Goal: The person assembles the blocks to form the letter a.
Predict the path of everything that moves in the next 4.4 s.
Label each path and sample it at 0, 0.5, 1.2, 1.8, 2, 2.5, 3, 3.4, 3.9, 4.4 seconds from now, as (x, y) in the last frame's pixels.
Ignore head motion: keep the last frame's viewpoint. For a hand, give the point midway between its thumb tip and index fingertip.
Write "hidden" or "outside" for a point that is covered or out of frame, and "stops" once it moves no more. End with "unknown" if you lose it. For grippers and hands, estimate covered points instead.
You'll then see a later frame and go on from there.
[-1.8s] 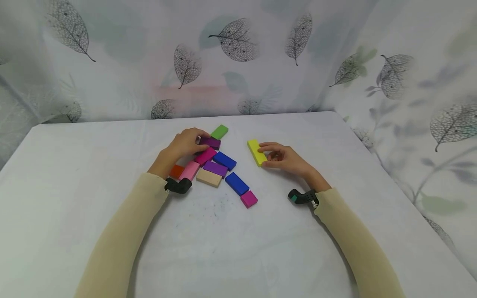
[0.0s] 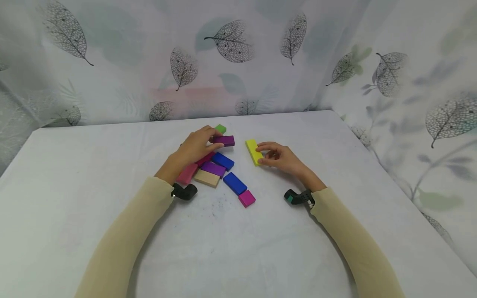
plum rectangular block: (224, 142) (231, 142) (236, 143) (237, 147) stops
left hand: (224, 140) (233, 141) (237, 142) (237, 145) (238, 146) (239, 146) (239, 146) (239, 146) (235, 146) (230, 150)

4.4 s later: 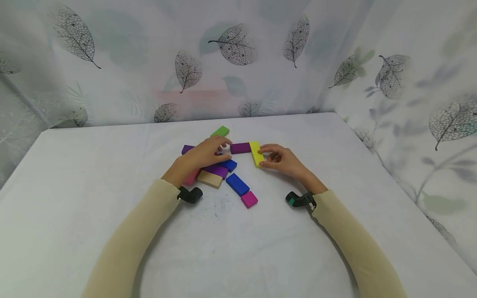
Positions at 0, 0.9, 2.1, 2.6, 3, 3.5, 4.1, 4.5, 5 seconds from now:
blue rectangular block: (229, 166) (227, 162) (226, 163) (224, 164) (222, 162) (221, 159) (220, 154) stops
left hand: (233, 151) (227, 161) (228, 163) (226, 163) (224, 162) (223, 159) (221, 155) stops

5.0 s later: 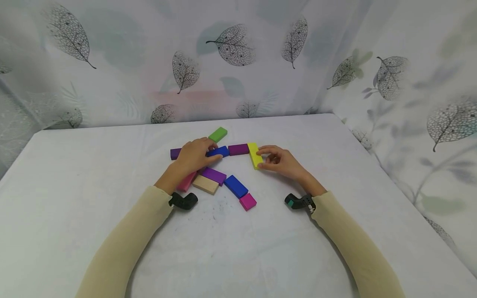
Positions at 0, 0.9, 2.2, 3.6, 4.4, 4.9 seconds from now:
left hand: (221, 153) (220, 154) (227, 161) (250, 188) (251, 201) (256, 200)

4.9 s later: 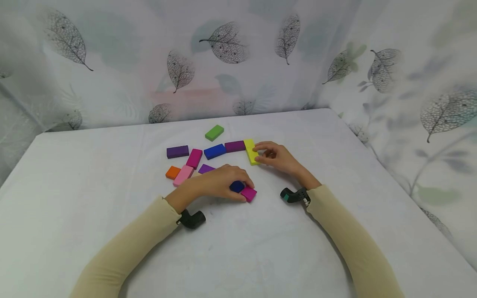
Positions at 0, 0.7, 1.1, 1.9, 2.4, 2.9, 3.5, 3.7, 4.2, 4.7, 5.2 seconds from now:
small magenta square block: (249, 194) (254, 183) (254, 178) (252, 175) (253, 174) (255, 171) stops
left hand: (252, 195) (256, 184) (256, 179) (254, 175) (252, 175) (253, 172) (255, 170) (255, 170) (255, 170) (254, 171) (250, 178)

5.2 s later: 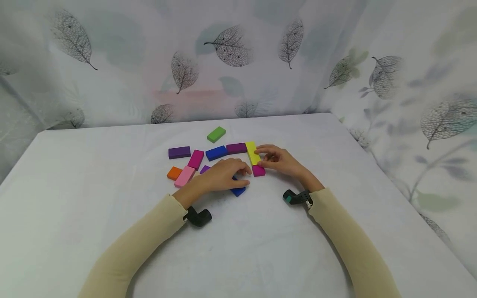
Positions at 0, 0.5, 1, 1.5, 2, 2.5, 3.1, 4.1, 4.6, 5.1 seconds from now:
blue rectangular block: (237, 189) (237, 189) (233, 184) (235, 183) (235, 182) (236, 180) (239, 178) (243, 172) stops
left hand: (252, 180) (244, 187) (238, 186) (238, 184) (239, 183) (240, 182) (242, 179) (247, 174) stops

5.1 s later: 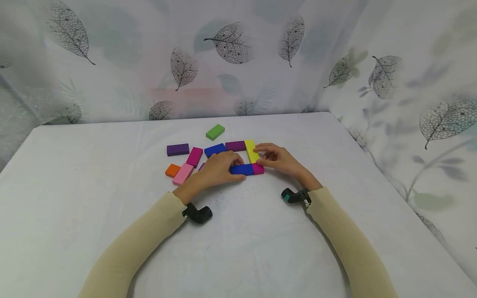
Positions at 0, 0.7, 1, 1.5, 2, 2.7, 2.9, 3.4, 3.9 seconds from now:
violet rectangular block: (202, 166) (202, 166) (202, 166) (202, 166) (213, 172) stops
left hand: (246, 172) (242, 171) (237, 171) (228, 174) (222, 177) stops

